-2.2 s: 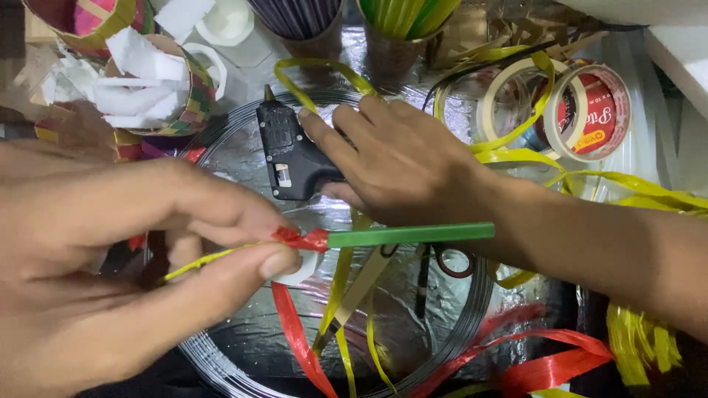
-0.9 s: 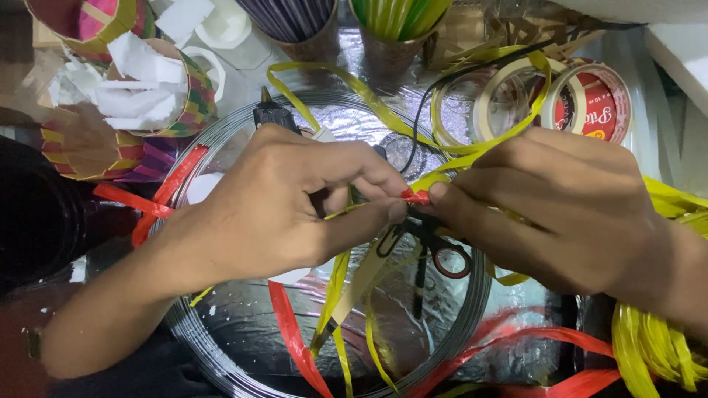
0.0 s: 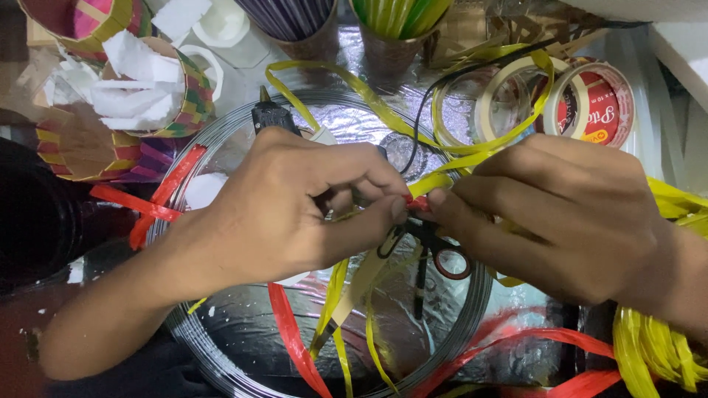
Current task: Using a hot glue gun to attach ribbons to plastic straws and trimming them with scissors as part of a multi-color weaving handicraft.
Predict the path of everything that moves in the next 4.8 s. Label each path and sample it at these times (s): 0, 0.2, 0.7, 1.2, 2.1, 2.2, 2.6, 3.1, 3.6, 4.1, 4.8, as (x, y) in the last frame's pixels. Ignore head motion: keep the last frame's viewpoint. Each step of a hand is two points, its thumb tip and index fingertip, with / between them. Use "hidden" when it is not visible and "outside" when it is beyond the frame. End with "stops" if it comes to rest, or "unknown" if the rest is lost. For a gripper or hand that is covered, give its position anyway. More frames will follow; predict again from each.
left hand: (401, 203)/(402, 212) (402, 200)/(408, 205) (404, 209)/(411, 193) (371, 201)/(407, 190) (381, 220)/(407, 189) (381, 223)/(408, 190) (368, 227)/(408, 197) (382, 225)/(406, 191) (373, 225)/(413, 198) (368, 219)/(403, 198) (375, 213)/(406, 197)
right hand: (442, 216)/(431, 200) (432, 209)/(441, 198) (429, 198)/(439, 188) (437, 198)/(463, 193) (447, 202)/(435, 185) (449, 201)/(433, 181) (464, 190)/(444, 189) (449, 199)/(439, 179) (443, 200)/(451, 187) (450, 194)/(462, 198) (451, 185)/(449, 178)

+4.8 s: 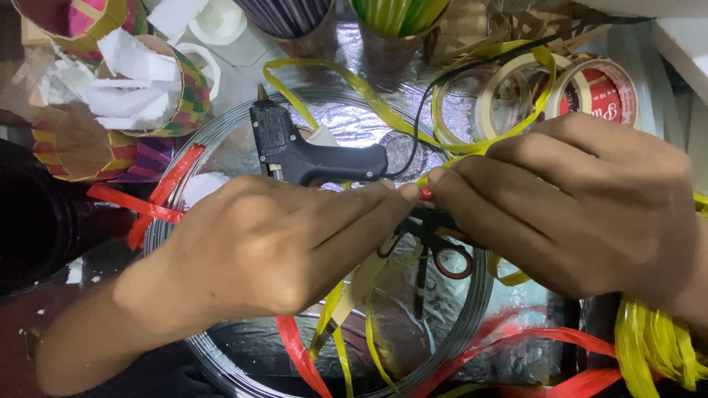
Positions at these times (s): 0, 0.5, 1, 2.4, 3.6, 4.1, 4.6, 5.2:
green straw with red wrap and yellow stem: (426, 193) (425, 203) (418, 210) (426, 212) (420, 184) (444, 120) (501, 144) (414, 157)
left hand: (372, 213)/(403, 196) (378, 214)/(361, 179) (411, 226)/(379, 224) (350, 218)/(382, 199) (381, 206)/(369, 212) (385, 204)/(380, 197) (414, 233)/(405, 171) (403, 187)/(408, 190)
right hand: (448, 184)/(446, 177) (456, 214)/(444, 185) (449, 219)/(431, 195) (432, 212)/(428, 182) (430, 261)/(450, 171) (443, 199)/(448, 172) (445, 214)/(455, 198) (422, 246)/(407, 225)

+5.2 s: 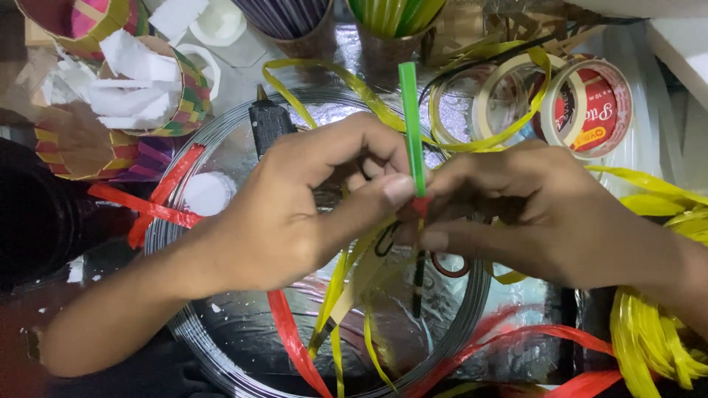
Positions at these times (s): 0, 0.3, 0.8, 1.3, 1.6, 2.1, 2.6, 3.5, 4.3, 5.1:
green straw with red wrap and yellow stem: (416, 158) (441, 131) (439, 115) (457, 117) (469, 129) (469, 125) (430, 172) (418, 197) (440, 198) (432, 196)
left hand: (406, 187)/(410, 190) (414, 188)/(426, 180) (410, 179)/(420, 182) (406, 171)/(436, 151) (413, 178)/(420, 160) (406, 168)/(415, 151) (407, 200)/(412, 176) (407, 207)/(407, 230) (386, 225)/(422, 171) (376, 196)/(408, 181)
right hand: (424, 246)/(409, 224) (430, 229)/(435, 209) (523, 135)/(507, 168) (497, 133)/(485, 117) (431, 185)/(442, 175) (521, 121)/(509, 152) (451, 179)/(444, 165) (454, 205)/(430, 181) (441, 209)/(444, 193) (463, 201)/(439, 189)

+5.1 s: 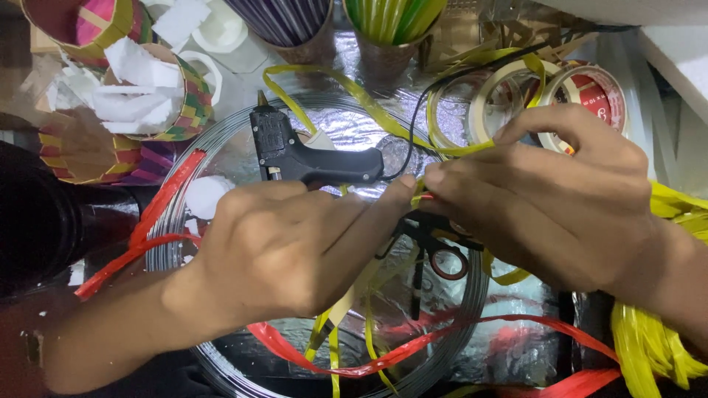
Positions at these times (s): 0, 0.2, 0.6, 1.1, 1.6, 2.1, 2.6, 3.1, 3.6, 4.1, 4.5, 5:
green straw with red wrap and yellow stem: (426, 197) (419, 193) (473, 171) (450, 183) (420, 229) (409, 202) (370, 157) (357, 154) (357, 135) (296, 185) (359, 168) (272, 107)
scissors with black and red handles: (420, 230) (420, 230) (420, 230) (420, 230) (420, 230) (420, 230) (420, 230) (410, 236) (615, 174) (518, 190) (521, 147) (696, 295)
long yellow plastic ribbon: (420, 188) (420, 188) (420, 188) (420, 188) (420, 188) (420, 188) (420, 188) (420, 188) (506, 209) (494, 215) (424, 208) (525, 207)
left hand: (371, 197)/(403, 183) (393, 208)/(400, 161) (279, 141)/(282, 159) (302, 157)/(324, 157) (410, 255)/(381, 216) (372, 233)/(360, 215) (352, 196)/(352, 182) (342, 189)/(320, 207) (348, 172)/(378, 155) (321, 206)/(334, 206) (352, 207)/(371, 265) (275, 151)/(329, 188)
right hand: (456, 202)/(433, 191) (452, 191)/(428, 191) (466, 162)/(472, 160) (449, 198)/(435, 179) (450, 238)/(438, 229) (444, 192)/(454, 182) (463, 231)/(427, 207) (474, 254)/(439, 231) (653, 244)/(623, 121) (543, 243)/(508, 156) (424, 244)/(437, 209) (683, 197)/(613, 198)

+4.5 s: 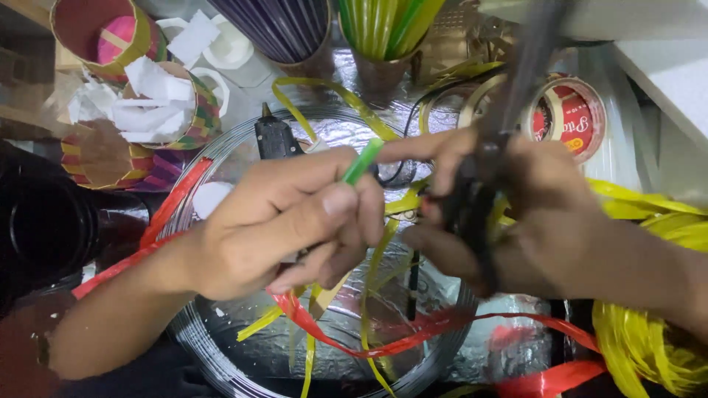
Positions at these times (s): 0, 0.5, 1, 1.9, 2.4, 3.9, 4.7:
green straw with red wrap and yellow stem: (357, 168) (284, 117) (358, 181) (415, 200) (422, 197) (343, 202) (340, 208)
scissors with black and red handles: (492, 149) (657, 279) (474, 199) (407, 166) (426, 210) (451, 170) (492, 194)
long yellow plastic ribbon: (412, 200) (510, 206) (460, 171) (502, 177) (534, 180) (525, 209) (470, 168)
left hand: (351, 201)/(368, 252) (286, 155)/(332, 187) (346, 215)/(315, 269) (398, 225)/(371, 266) (408, 216)/(395, 259) (320, 228)/(339, 224) (310, 226)/(335, 201)
right hand: (418, 240)/(429, 208) (650, 195)/(592, 198) (527, 219)/(514, 195) (403, 265)/(427, 244) (558, 168)/(590, 177) (511, 232)/(459, 143) (559, 239)/(511, 167)

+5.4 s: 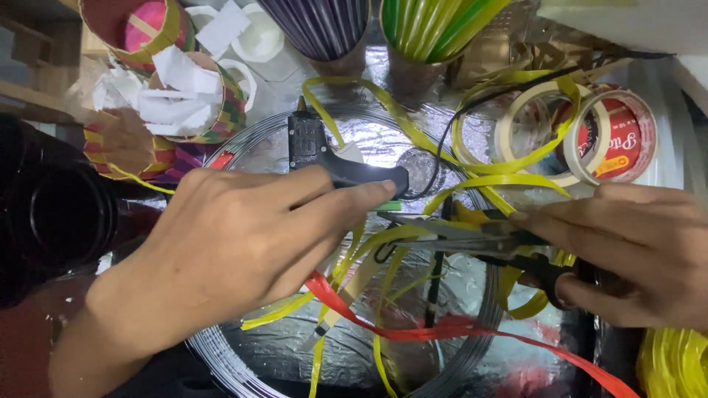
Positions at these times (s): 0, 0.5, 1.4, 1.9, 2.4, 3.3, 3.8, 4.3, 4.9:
green straw with red wrap and yellow stem: (387, 207) (388, 210) (407, 214) (424, 244) (401, 212) (384, 239) (399, 239) (400, 240) (404, 243)
scissors with black and red handles: (492, 242) (495, 239) (552, 250) (542, 263) (551, 241) (520, 263) (513, 258) stops
left hand: (334, 210)/(381, 186) (334, 214)/(384, 187) (381, 218)/(382, 202) (368, 237)/(403, 224) (337, 241)/(371, 192) (342, 249)/(337, 234) (371, 240)/(338, 236) (373, 248)/(336, 242) (368, 252)/(353, 240)
right hand: (560, 279)/(521, 216) (559, 281)/(518, 215) (638, 305)/(580, 226) (619, 296)/(560, 232) (632, 277)/(571, 216) (602, 302)/(546, 236) (596, 301)/(552, 238) (596, 300)/(543, 234) (591, 303)/(543, 234)

